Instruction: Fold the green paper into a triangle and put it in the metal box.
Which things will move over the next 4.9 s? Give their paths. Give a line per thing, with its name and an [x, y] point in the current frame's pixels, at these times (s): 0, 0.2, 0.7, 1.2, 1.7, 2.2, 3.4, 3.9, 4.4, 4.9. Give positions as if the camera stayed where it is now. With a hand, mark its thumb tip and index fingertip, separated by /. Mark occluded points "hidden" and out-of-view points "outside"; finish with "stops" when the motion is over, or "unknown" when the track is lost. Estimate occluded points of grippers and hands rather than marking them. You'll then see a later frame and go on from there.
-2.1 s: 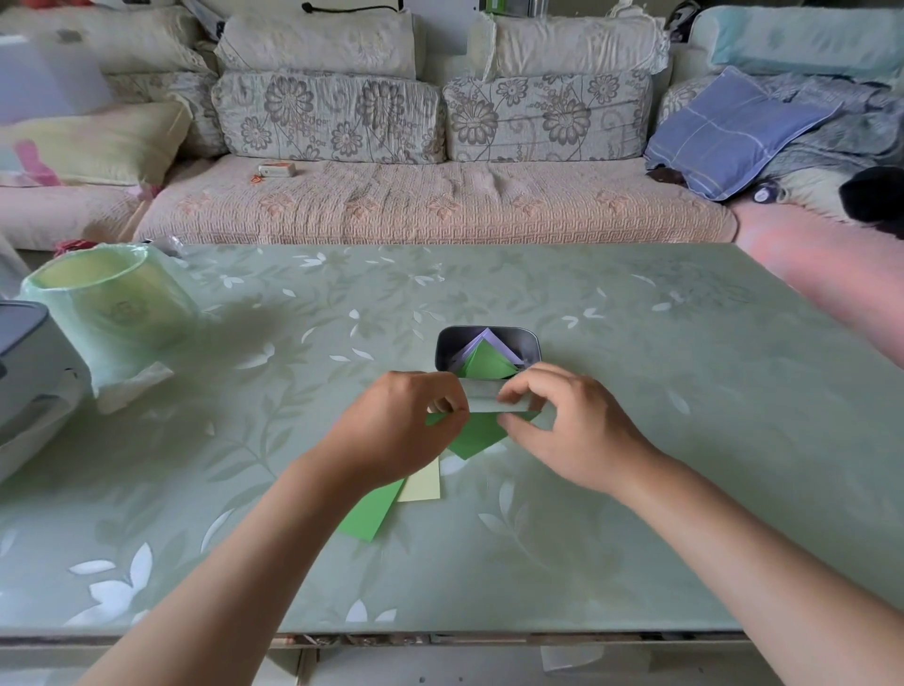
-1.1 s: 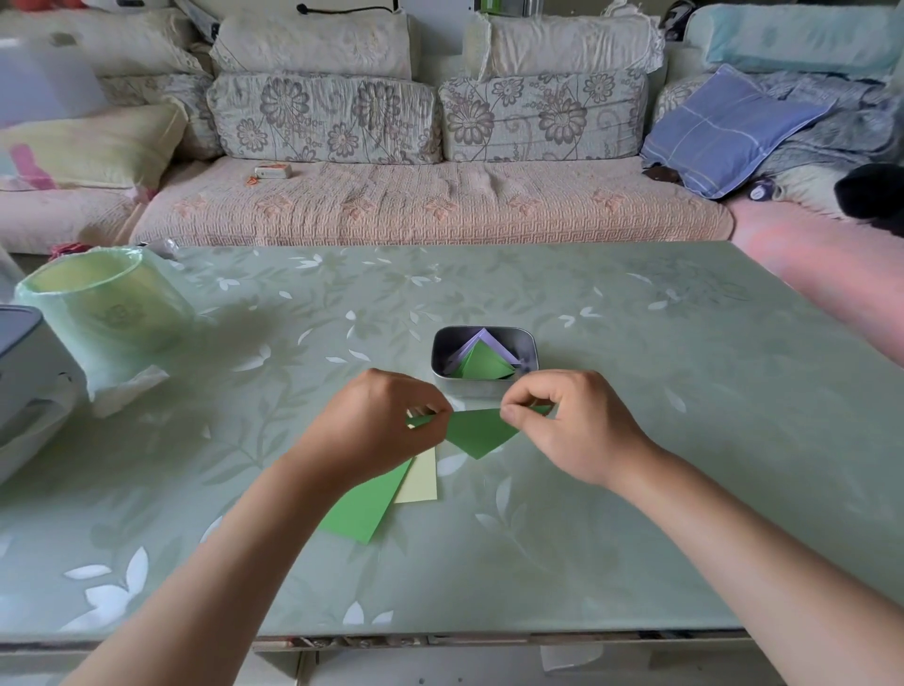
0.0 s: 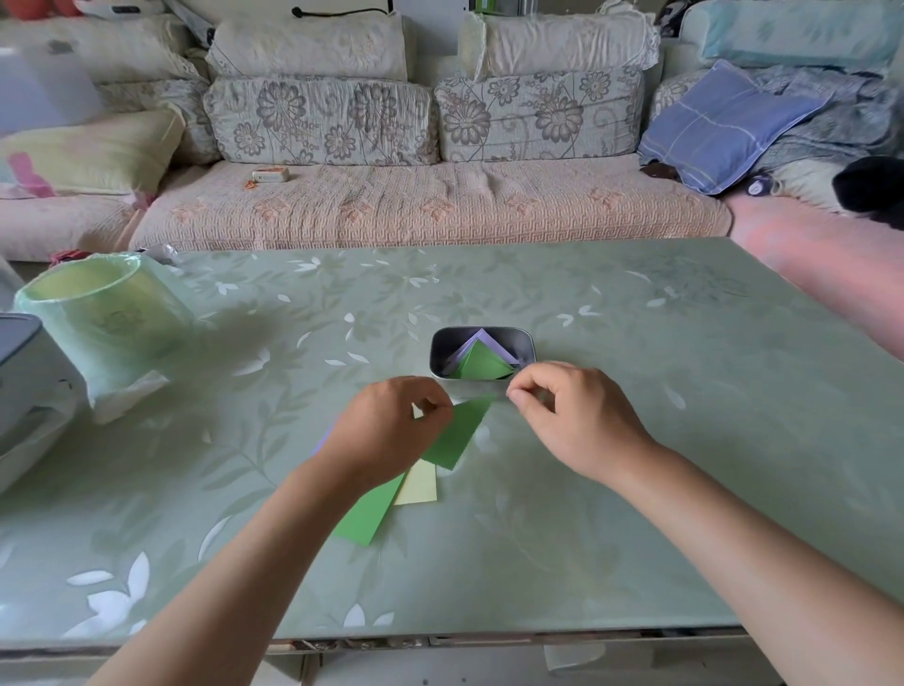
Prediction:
green paper sheet: [453, 431] [464, 418] [473, 395] [478, 412] [485, 418] [501, 441] [505, 460] [504, 459] [508, 457] [510, 468]
left hand: [443, 408]/[447, 418] [441, 403]/[448, 409] [464, 406]/[463, 403] [477, 399]/[477, 402] [479, 409]/[477, 412] [474, 431]/[479, 411] [456, 471]/[493, 476] [468, 484]/[512, 473] [487, 496]/[518, 475] [506, 490]/[526, 458]
right hand: [519, 394]/[515, 399] [523, 422]/[485, 377] [487, 408]/[492, 414] [494, 409]/[499, 414] [492, 407]/[496, 414] [500, 429]/[505, 437] [482, 452]/[491, 439] [506, 463]/[503, 443] [512, 456]/[508, 436] [533, 432]/[520, 435]

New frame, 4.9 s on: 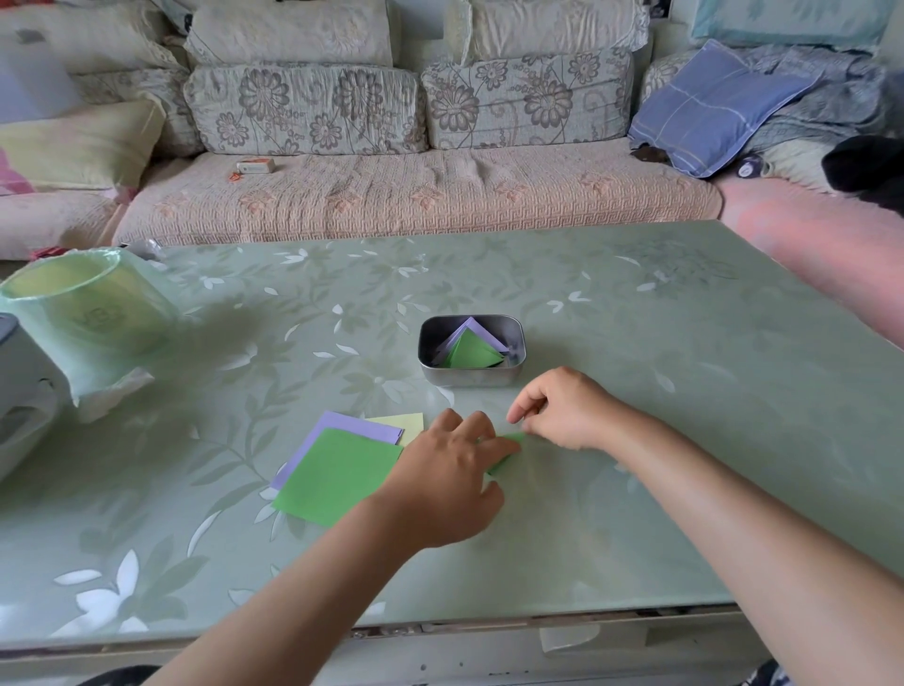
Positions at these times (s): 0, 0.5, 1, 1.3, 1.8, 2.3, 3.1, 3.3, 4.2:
green paper sheet: [500, 455] [497, 452] [494, 452] [496, 450] [493, 448] [480, 427] [459, 423] [456, 424] [468, 421]
left hand: [496, 478]/[516, 445] [487, 482]/[511, 458] [474, 499]/[499, 480] [491, 493]/[490, 487] [500, 456]/[494, 451] [464, 415]/[472, 422] [436, 409]/[437, 418] [431, 410]/[432, 420] [439, 407]/[448, 415]
right hand: [523, 419]/[510, 423] [505, 438]/[509, 423] [514, 432]/[509, 424] [529, 418]/[512, 422] [519, 447]/[496, 432] [502, 408]/[501, 415] [514, 403]/[520, 409] [514, 389]/[517, 397] [493, 392]/[498, 404]

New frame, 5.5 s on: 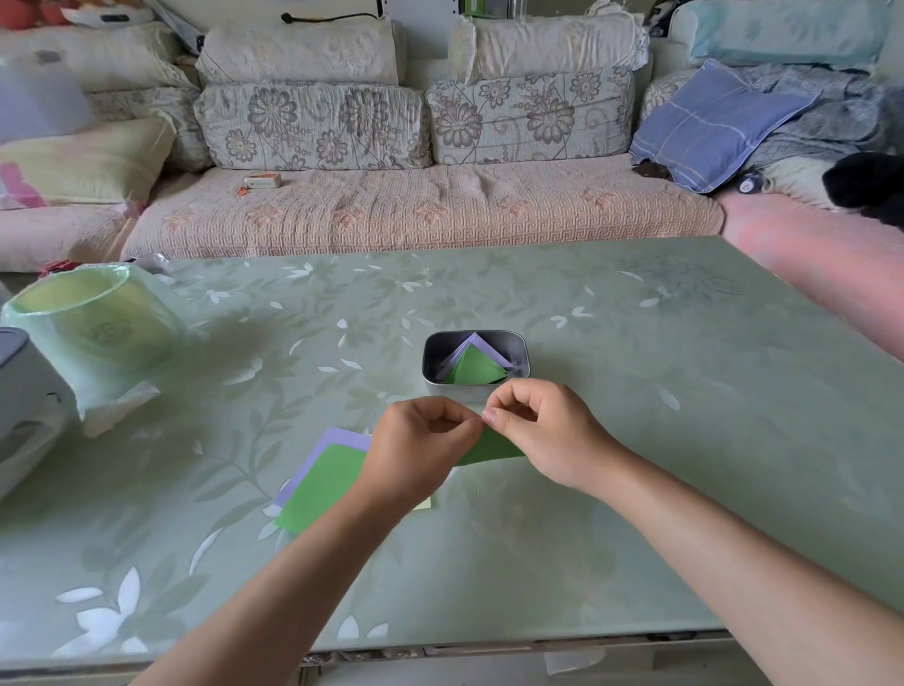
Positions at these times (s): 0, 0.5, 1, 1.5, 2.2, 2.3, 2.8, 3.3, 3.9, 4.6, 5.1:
green paper sheet: [487, 447] [514, 403] [487, 425] [473, 395] [488, 368] [489, 370] [478, 366] [474, 355] [467, 362] [478, 365] [478, 365]
left hand: [477, 422]/[478, 434] [446, 425]/[453, 431] [474, 412]/[474, 419] [461, 391]/[461, 394] [439, 384]/[429, 362] [438, 385]/[427, 368] [437, 383]/[431, 373] [438, 381]/[428, 353] [424, 389]/[408, 344] [361, 536]/[352, 424] [344, 490]/[354, 428]
right hand: [486, 408]/[493, 424] [524, 371]/[523, 391] [489, 399]/[490, 411] [487, 402]/[485, 381] [493, 359]/[492, 355] [490, 367]/[489, 362] [466, 355]/[493, 355] [461, 358]/[485, 329] [453, 364]/[466, 346] [356, 512]/[370, 450] [362, 510]/[366, 441]

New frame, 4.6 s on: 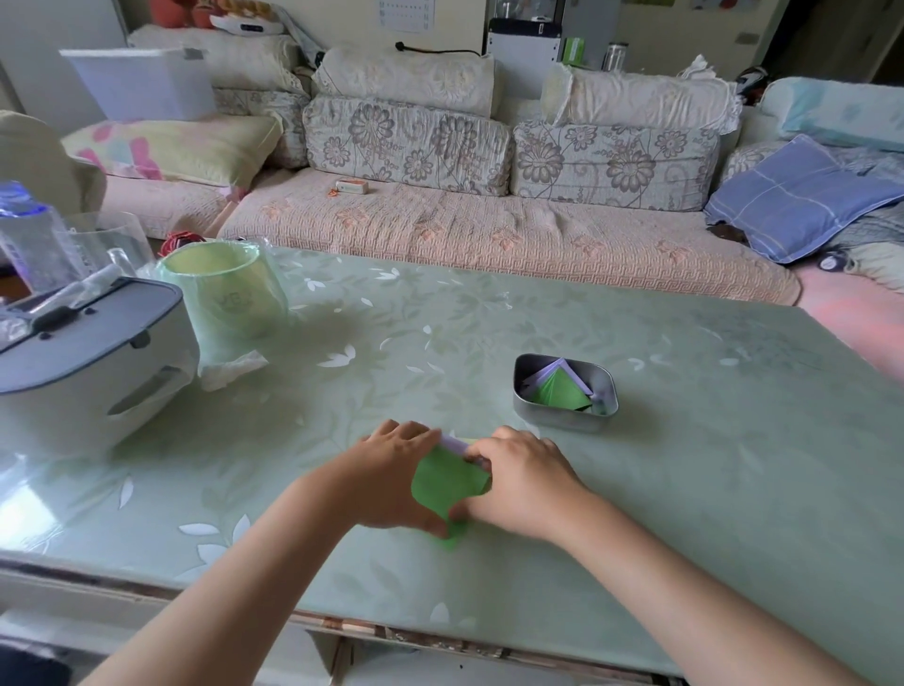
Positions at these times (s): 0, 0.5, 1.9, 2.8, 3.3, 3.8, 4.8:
green paper sheet: [441, 487] [440, 490] [602, 454] [609, 450] [615, 450] [618, 470] [598, 485]
left hand: [450, 531]/[445, 425] [436, 484]/[449, 429] [556, 430]/[560, 448] [563, 438]/[584, 431] [566, 437]/[586, 432] [566, 450]/[579, 463] [567, 506]/[565, 497]
right hand: [448, 507]/[460, 452] [453, 507]/[458, 443] [577, 458]/[595, 471] [580, 444]/[580, 452] [590, 438]/[575, 435] [581, 454]/[589, 473] [569, 474]/[561, 449]

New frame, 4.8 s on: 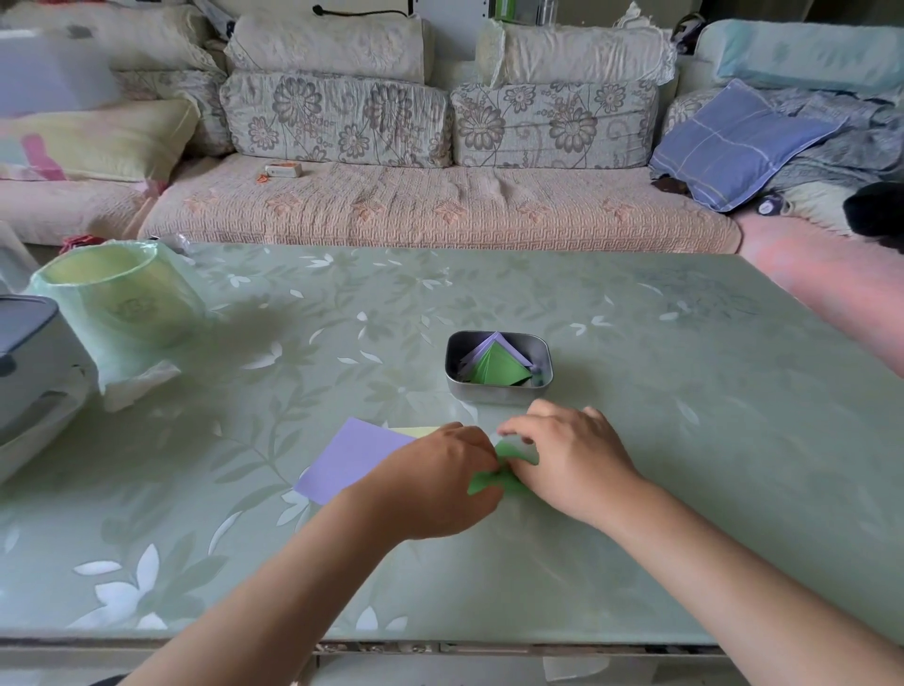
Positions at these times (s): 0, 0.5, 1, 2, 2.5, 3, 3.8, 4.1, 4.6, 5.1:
green paper sheet: [503, 468] [503, 471] [507, 465] [508, 470] [500, 476] [506, 474] [524, 475] [528, 480] [519, 463] [522, 461]
left hand: [499, 487]/[501, 476] [508, 520]/[500, 488] [511, 534]/[513, 490] [510, 527]/[515, 499] [455, 520]/[454, 512] [497, 538]/[498, 503] [526, 521]/[532, 489] [515, 505]/[524, 476] [511, 464]/[507, 469] [512, 453]/[512, 459]
right hand: [504, 452]/[496, 427] [507, 461]/[493, 446] [515, 490]/[508, 479] [547, 527]/[525, 518] [543, 520]/[519, 510] [535, 517]/[518, 511] [597, 511]/[575, 503] [588, 501]/[581, 509] [529, 476]/[526, 466] [524, 451]/[521, 454]

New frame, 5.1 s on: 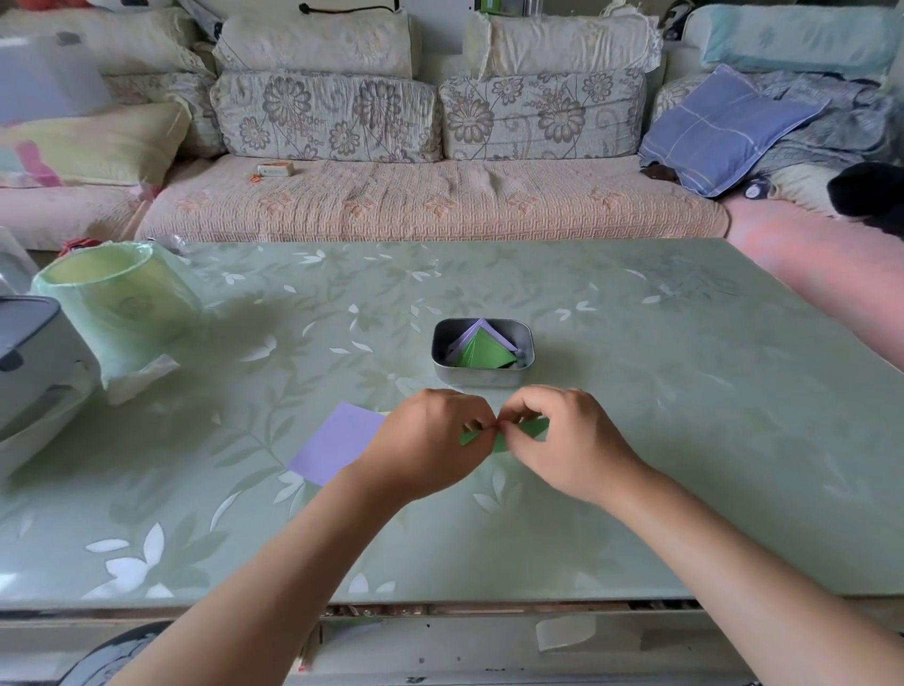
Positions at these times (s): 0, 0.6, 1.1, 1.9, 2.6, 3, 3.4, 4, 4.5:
green paper sheet: [501, 436] [470, 429] [471, 426] [494, 422] [492, 440] [470, 419] [461, 407] [478, 396] [488, 408]
left hand: [492, 428]/[492, 435] [459, 403]/[464, 411] [465, 402]/[470, 404] [452, 394]/[453, 403] [496, 417]/[492, 414] [458, 402]/[462, 409] [451, 394]/[456, 398] [484, 411]/[498, 394] [482, 398]/[477, 412]
right hand: [503, 426]/[501, 430] [527, 423]/[531, 423] [497, 414]/[503, 405] [519, 395]/[522, 410] [498, 412]/[502, 422] [521, 395]/[524, 405] [505, 443]/[483, 398] [501, 394]/[506, 404] [501, 396]/[503, 389]

